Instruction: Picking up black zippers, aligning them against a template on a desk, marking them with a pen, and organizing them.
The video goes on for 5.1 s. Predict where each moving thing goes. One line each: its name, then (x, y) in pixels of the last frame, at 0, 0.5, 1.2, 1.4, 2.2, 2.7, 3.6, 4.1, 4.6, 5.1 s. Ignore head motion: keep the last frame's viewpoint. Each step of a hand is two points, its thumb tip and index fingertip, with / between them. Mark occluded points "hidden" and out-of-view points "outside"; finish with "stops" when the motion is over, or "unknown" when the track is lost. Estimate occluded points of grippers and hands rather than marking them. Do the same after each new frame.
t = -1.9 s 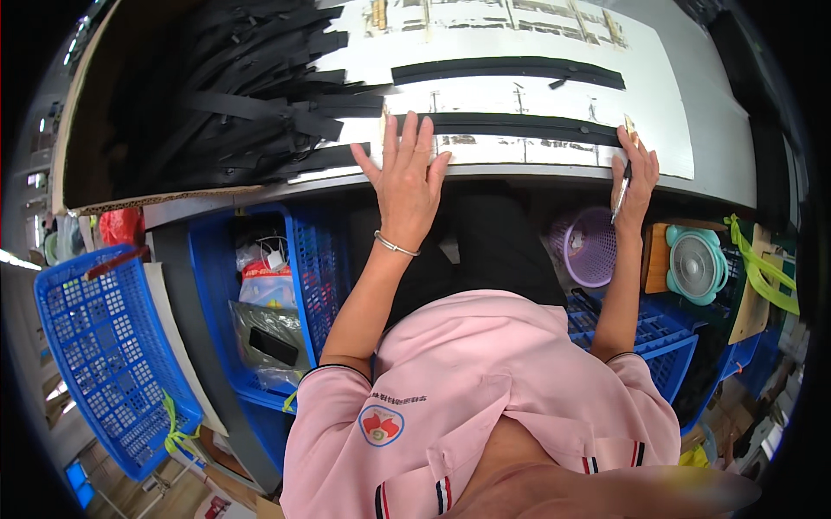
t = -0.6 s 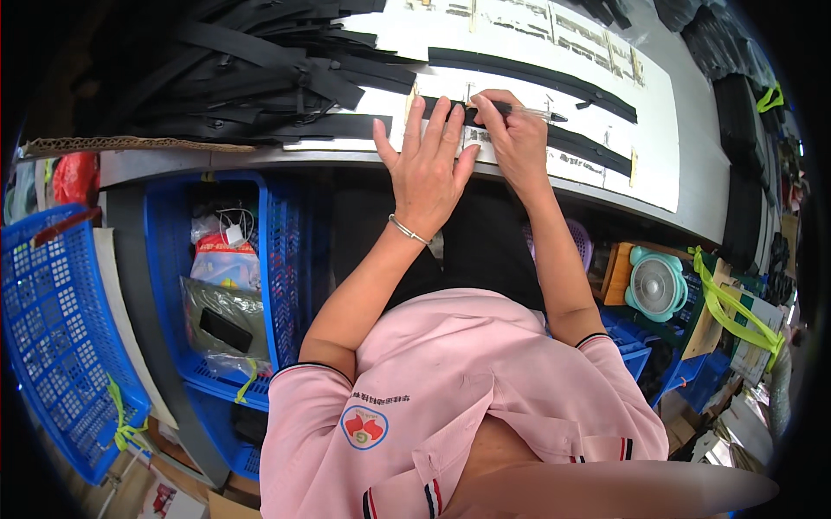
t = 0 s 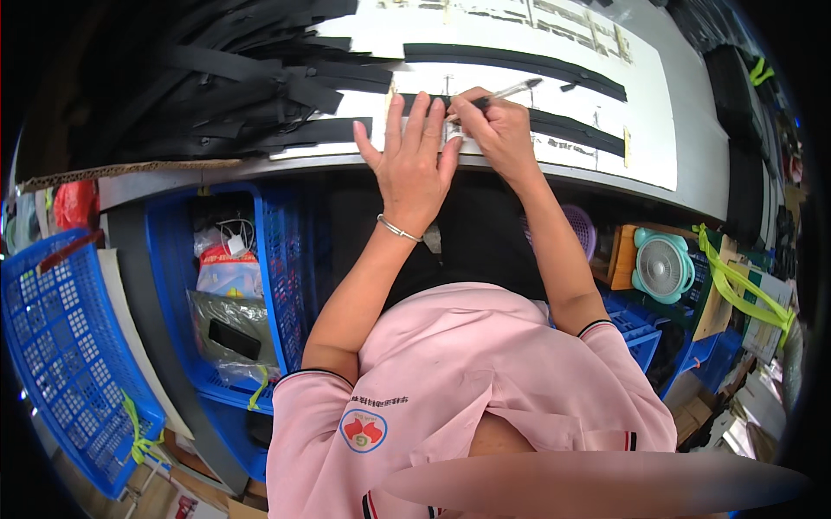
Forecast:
black and clear pen: (495, 99) (585, 116) (569, 114) (573, 117) (638, 135) (622, 131) (620, 132) (647, 150) stops
black zipper: (530, 121) (512, 115) (514, 116) (513, 116) (518, 116) (510, 118) (509, 116) (516, 79) (518, 65) (518, 65)
left hand: (454, 142)/(439, 108) (448, 143)/(434, 107) (520, 133)/(524, 116) (516, 127)/(517, 119) (511, 126)/(513, 120) (580, 139)/(583, 132) (579, 139)/(582, 131) (563, 123)/(564, 95) (379, 97)/(404, 71) (461, 101)/(469, 89)
right hand: (456, 102)/(455, 112) (553, 102)/(543, 109) (537, 104)/(536, 112) (540, 110)/(534, 117) (614, 121)/(601, 123) (602, 117)/(592, 123) (599, 124)/(592, 133) (625, 132)/(614, 132) (623, 128)/(610, 127) (620, 125)/(610, 123)

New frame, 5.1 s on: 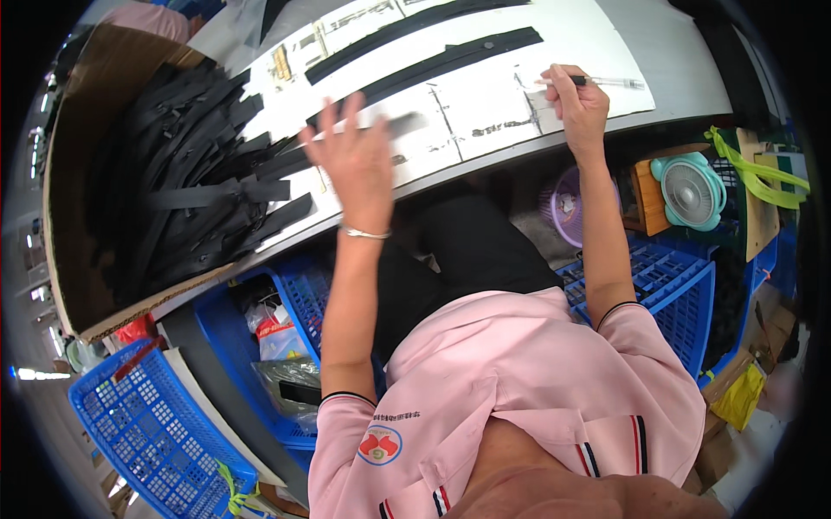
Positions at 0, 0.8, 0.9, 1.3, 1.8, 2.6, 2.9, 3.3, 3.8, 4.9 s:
black and clear pen: (590, 82) (584, 143) (585, 143) (594, 114) (409, 106) (406, 112) (404, 113) (495, 80) (490, 81) (574, 66)
black zipper: (305, 158) (436, 116) (439, 115) (429, 121) (453, 113) (450, 113) (451, 114) (436, 118) (433, 123) (438, 118)
left hand: (383, 135)/(383, 120) (430, 174)/(386, 136) (412, 178)/(360, 145) (406, 182)/(348, 153) (412, 180)/(354, 150) (412, 179)/(356, 150) (413, 181)/(355, 151) (410, 180)/(351, 154) (479, 170)/(430, 124) (463, 166)/(427, 129)
right hand: (551, 70)/(541, 74) (568, 107)/(565, 89) (567, 108)/(564, 91) (542, 86)/(535, 71) (371, 125)/(376, 125) (376, 139)/(386, 144) (374, 142)/(387, 147) (457, 88)/(457, 95) (451, 89)/(455, 96) (541, 65)/(535, 73)

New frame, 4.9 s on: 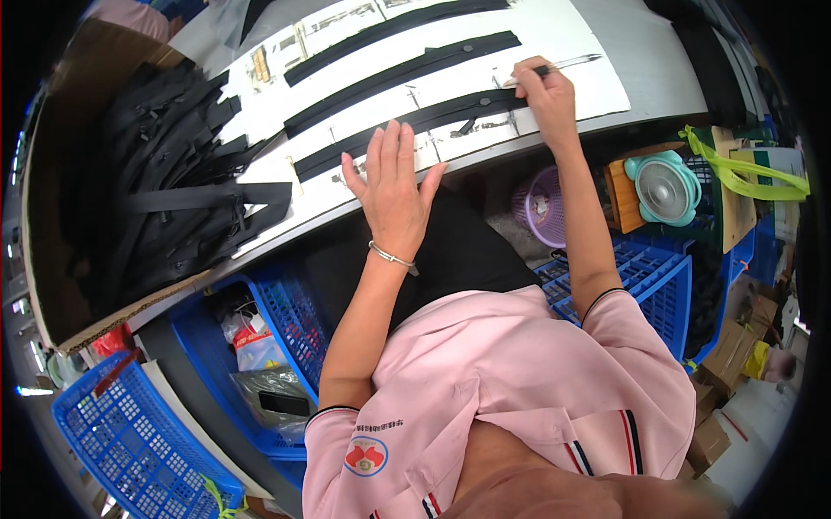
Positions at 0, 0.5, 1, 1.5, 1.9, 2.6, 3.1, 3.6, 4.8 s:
black and clear pen: (552, 69) (539, 69) (539, 72) (522, 74) (569, 78) (534, 89) (538, 93) (514, 157) (536, 137)
black zipper: (415, 121) (412, 124) (409, 125) (406, 127) (409, 117) (395, 76) (398, 64) stops
black zipper: (182, 199) (182, 199) (182, 199) (182, 199) (182, 199) (175, 203) (337, 157) (395, 125) (380, 139)
left hand: (441, 167)/(405, 131) (489, 109)/(488, 98) unknown
right hand: (519, 67)/(513, 75) (508, 71)/(504, 78) (506, 75)/(504, 83) (499, 85)/(497, 92) (536, 74)/(529, 78) (500, 72)/(494, 55) (504, 72)/(501, 62) (494, 122)/(500, 104) (494, 105)/(488, 91)

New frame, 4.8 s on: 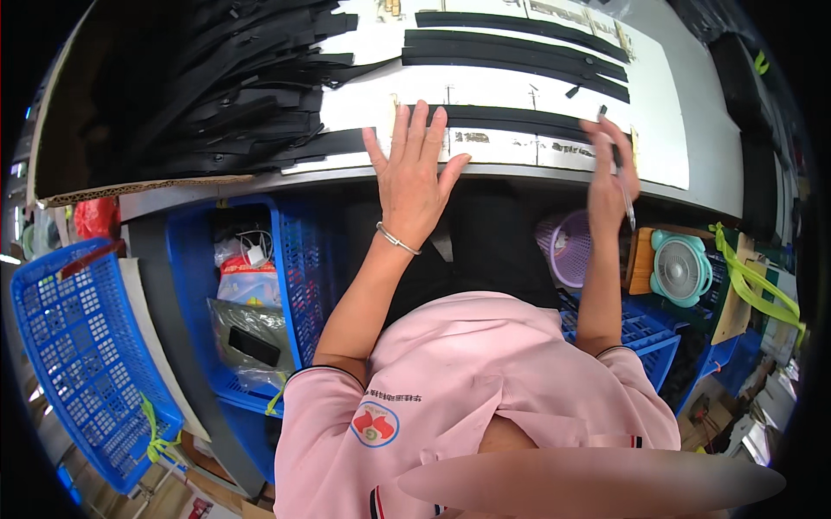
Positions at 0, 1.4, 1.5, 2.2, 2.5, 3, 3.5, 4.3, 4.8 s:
black and clear pen: (621, 182) (502, 106) (530, 109) (583, 113) (578, 112) (567, 112) (660, 136) (647, 137) (634, 132)
black zipper: (517, 119) (526, 123) (522, 119) (532, 120) (532, 120) (531, 121) (532, 122) (541, 124) (532, 126)
left hand: (463, 159)/(443, 113) (472, 162)/(444, 112) (472, 162)/(442, 113) (526, 172)/(515, 118) (530, 167)/(521, 125) (526, 165)/(521, 125) (521, 164)/(516, 125) (593, 151)/(599, 123) (586, 141)/(586, 132)
right hand: (599, 139)/(597, 125) (465, 112)/(465, 117) (491, 110)/(486, 116) (549, 104)/(543, 108) (547, 103)/(542, 107) (540, 113)/(537, 120) (628, 120)/(618, 123) (621, 121)/(612, 123) (610, 119)/(603, 124)

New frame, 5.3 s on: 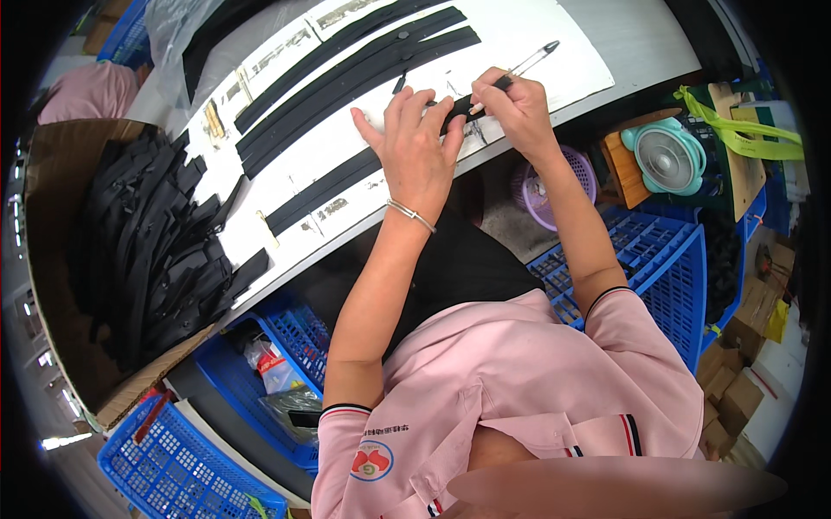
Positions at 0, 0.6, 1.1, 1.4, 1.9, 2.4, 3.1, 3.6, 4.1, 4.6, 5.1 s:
black and clear pen: (514, 73) (493, 79) (544, 73) (534, 71) (507, 84) (464, 168) (527, 123) (519, 119) (515, 121) (518, 128) (509, 140)
black zipper: (382, 153) (377, 156) (369, 114) (370, 98) (346, 82) stops
black zipper: hidden hidden hidden (184, 239) (243, 221) (319, 194) (363, 163) (365, 160) (367, 156) (365, 158) (379, 147)
left hand: (459, 122)/(451, 109) (456, 122)/(447, 106) (436, 117)/(416, 91) (332, 149)/(328, 120) (342, 168)/(334, 158) (431, 166)/(391, 125) (334, 203)/(284, 190) (327, 201)/(282, 187) (323, 200)/(280, 187) (327, 205)/(283, 193) (320, 216)/(278, 199)
right hand: (474, 86)/(472, 95) (466, 94)/(468, 102) (506, 74)/(498, 82) (499, 74)/(488, 74) (464, 75)/(454, 61) (435, 139)/(428, 118) (497, 95)/(491, 76) (493, 91)/(489, 75) (492, 91)/(486, 76) (494, 94)/(488, 79) (496, 104)/(486, 89)

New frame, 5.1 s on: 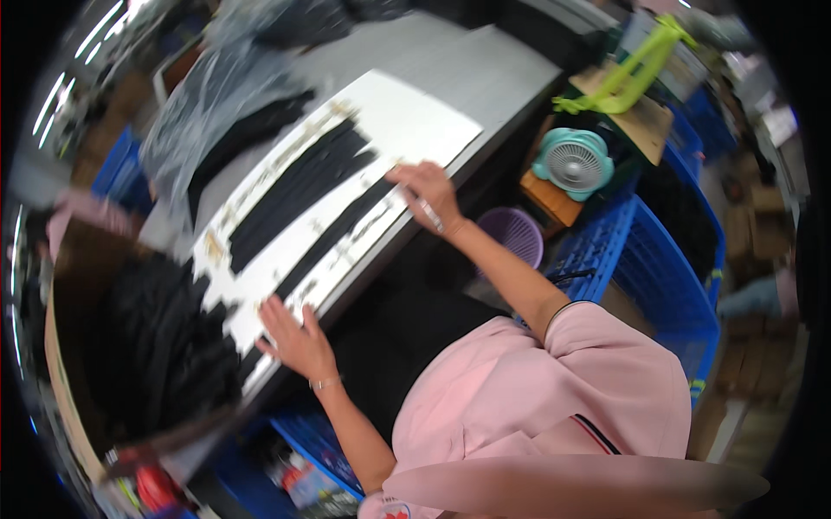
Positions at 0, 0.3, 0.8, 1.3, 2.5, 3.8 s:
black and clear pen: (423, 208) (429, 206) (415, 207) (416, 208) (307, 241) (301, 255)
black zipper: (331, 236) (336, 233) (336, 230) (339, 228) (312, 252) (318, 247)
left hand: (305, 308)/(271, 298) (306, 304)/(277, 291) (296, 304)/(267, 292) (294, 305)/(266, 292) (320, 299)/(287, 287) (321, 299)/(287, 289)
right hand: (406, 187)/(394, 178) (408, 187)/(400, 175) (396, 187)/(392, 177) (396, 187)/(392, 178) (287, 268)/(297, 270) (292, 279)/(299, 277)

